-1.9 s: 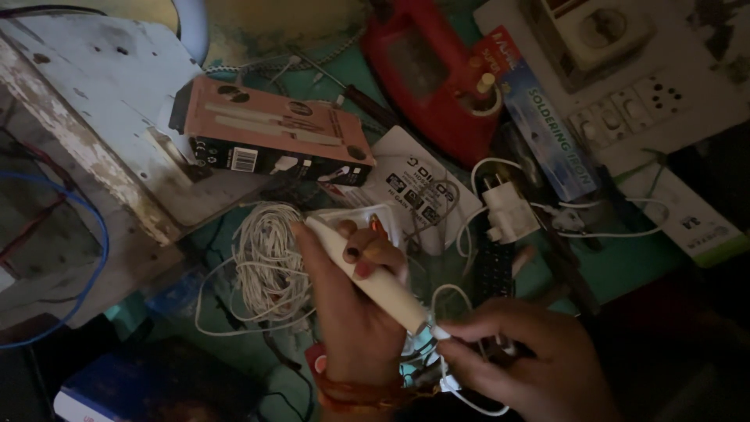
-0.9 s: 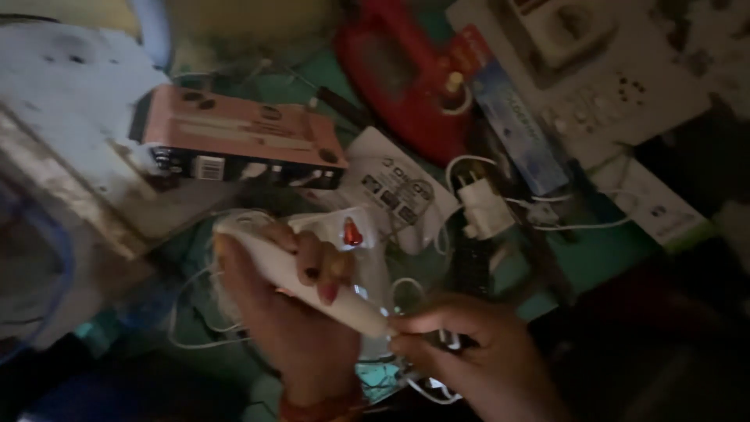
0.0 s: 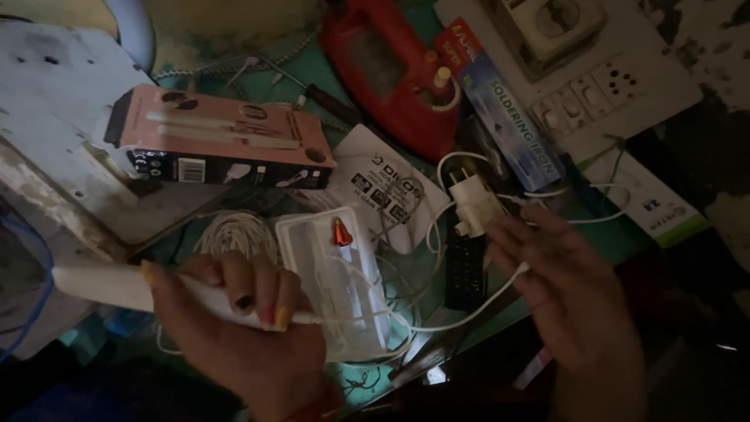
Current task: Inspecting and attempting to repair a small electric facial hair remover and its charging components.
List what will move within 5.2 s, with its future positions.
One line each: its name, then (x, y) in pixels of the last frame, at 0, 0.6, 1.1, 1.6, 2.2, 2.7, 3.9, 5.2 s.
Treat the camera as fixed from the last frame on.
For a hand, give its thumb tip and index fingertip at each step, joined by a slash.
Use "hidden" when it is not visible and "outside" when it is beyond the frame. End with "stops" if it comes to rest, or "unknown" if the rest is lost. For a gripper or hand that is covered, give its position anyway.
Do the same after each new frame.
white facial hair remover: (170, 295) (252, 244) (430, 263) (402, 253) (387, 248) (395, 252) (364, 251) (327, 242)
white power adapter: (476, 205) (476, 205) (476, 205) (476, 205) (477, 212) (475, 231) (455, 238) (503, 220)
white USB charging cable: (422, 328) (434, 348) (462, 365) (454, 370) (444, 365) (446, 349) (450, 340) (431, 325)
left hand: (148, 276)/(211, 283) (315, 246)/(303, 251) (471, 287)/(465, 272) (444, 278)/(447, 271) (432, 272)/(432, 267) (443, 266)/(441, 250) (431, 258)/(424, 220) (396, 262)/(393, 257)
right hand: (536, 239)/(523, 211) (497, 262)/(493, 221) (493, 264)/(492, 227) (467, 236)/(483, 215) (466, 233)/(489, 216) (504, 244)/(478, 228) (473, 263)/(462, 261) (525, 233)/(502, 217)

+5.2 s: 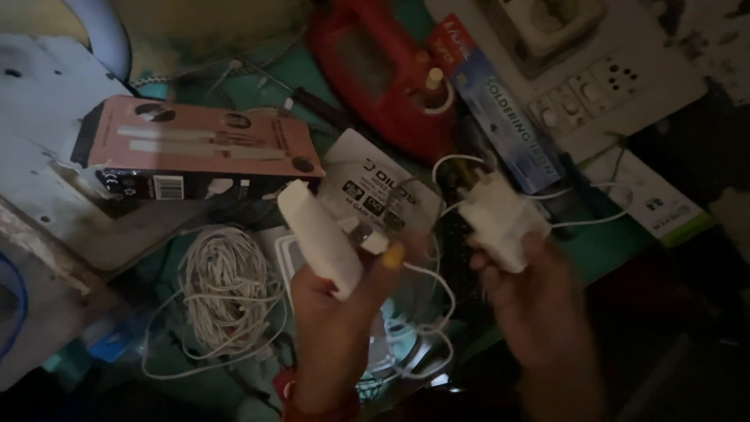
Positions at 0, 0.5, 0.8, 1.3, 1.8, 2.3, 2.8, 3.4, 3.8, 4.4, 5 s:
white facial hair remover: (326, 246) (424, 277) (435, 282) (427, 277) (421, 271) (435, 278) (494, 333) (474, 329) (408, 272) (396, 260) (401, 265)
white power adapter: (504, 220) (496, 222) (490, 228) (490, 234) (489, 232) (496, 232) (501, 229) (511, 227) (510, 226) (505, 235) (486, 242)
white USB charging cable: (434, 328) (419, 390) (412, 396) (419, 383) (426, 381) (435, 386) (474, 282) (486, 296) (468, 367) (451, 369) (428, 375)
left hand: (397, 265)/(393, 260) (459, 308)/(458, 294) (459, 305)/(458, 289) (456, 301)/(452, 293) (453, 285)/(450, 300) (460, 295)/(450, 296) (450, 321)/(461, 273) (464, 353)/(473, 302) (470, 314)/(460, 299) (468, 308)/(451, 287) (460, 294)/(454, 285)
right hand: (527, 233)/(503, 218) (532, 228)/(504, 202) (520, 239)/(507, 213) (501, 249)/(512, 221) (498, 253)/(512, 226) (516, 245)/(515, 228) (526, 239)/(523, 224) (503, 253)/(528, 219) (511, 252)/(529, 221) (527, 250)/(523, 203) (511, 263)/(502, 212)

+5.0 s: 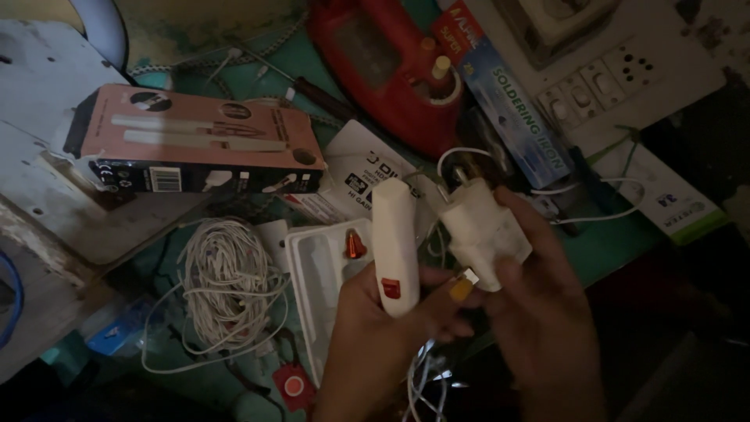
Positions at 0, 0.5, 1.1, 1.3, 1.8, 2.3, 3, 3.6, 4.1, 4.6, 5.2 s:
white facial hair remover: (395, 256) (392, 256) (403, 248) (391, 243) (372, 245) (374, 245) (372, 246) (360, 233) (361, 231) (354, 227) (330, 222)
white power adapter: (484, 232) (471, 239) (480, 239) (557, 223) (609, 228) (605, 226) (600, 223) (596, 220) (597, 222) (593, 222) (493, 371)
white USB charging cable: (421, 369) (422, 374) (422, 376) (466, 378) (482, 386) (484, 391) (480, 390) (473, 385) (470, 384) (468, 386) (426, 344)
left hand: (455, 287)/(450, 276) (444, 282)/(440, 276) (452, 291)/(445, 272) (422, 256)/(433, 246) (352, 229)/(404, 236) (357, 232)/(406, 244) (352, 249)/(400, 251) (341, 231)/(389, 226) (346, 227)/(378, 223) (341, 227)/(377, 216) (322, 230)/(344, 199)
right hand: (509, 254)/(501, 200) (482, 267)/(491, 207) (495, 261)/(498, 205) (572, 249)/(571, 199) (646, 245)/(634, 206) (643, 246)/(629, 207) (641, 242)/(621, 204) (639, 242)/(619, 204) (639, 242)/(617, 201) (630, 241)/(606, 196) (478, 317)/(458, 310)

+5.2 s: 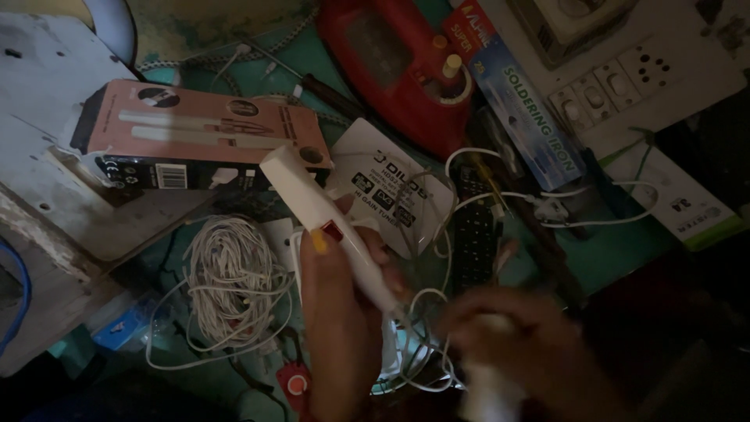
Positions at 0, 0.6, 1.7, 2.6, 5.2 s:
white facial hair remover: (330, 229) (332, 226) (322, 233) (376, 251) hidden
white power adapter: (492, 381) (428, 385) (502, 311) (473, 282) hidden
white USB charging cable: (424, 352) (444, 325) (434, 382) (431, 404) hidden
left hand: (323, 236)/(345, 206) (321, 234)/(358, 216) (306, 238)/(342, 206) (450, 297)/(412, 257) unknown
right hand: (478, 326)/(458, 318) (408, 327)/(406, 334) (531, 252)/(487, 272) (498, 286)/(493, 228) unknown

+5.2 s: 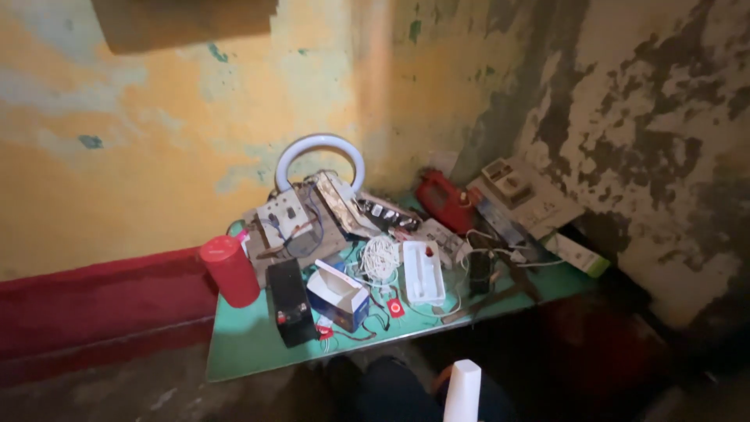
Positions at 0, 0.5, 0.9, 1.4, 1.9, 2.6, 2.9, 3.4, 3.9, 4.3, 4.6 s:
white facial hair remover: hidden hidden (465, 410) (461, 411) (475, 414) (480, 415) (475, 412) (476, 414) (478, 414) stops

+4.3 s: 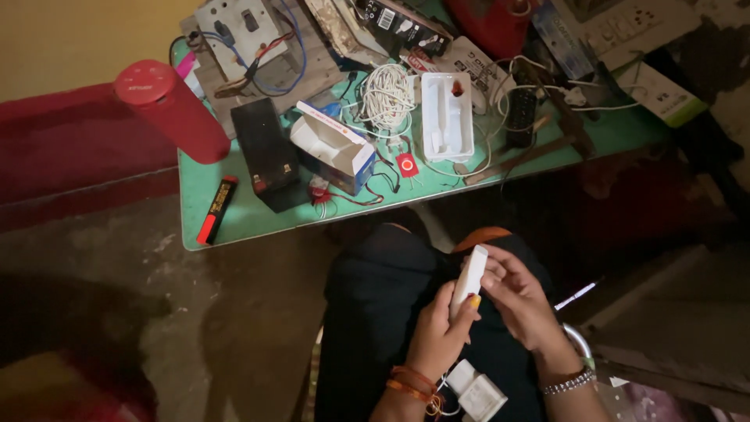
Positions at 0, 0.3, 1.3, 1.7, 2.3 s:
left hand: (475, 301)/(471, 284) (474, 301)/(472, 284) (459, 299)/(468, 284) (457, 304)/(469, 286) (458, 295)/(465, 283)
right hand: (487, 278)/(480, 251) (482, 284)/(475, 258) (486, 284)/(473, 266) stops

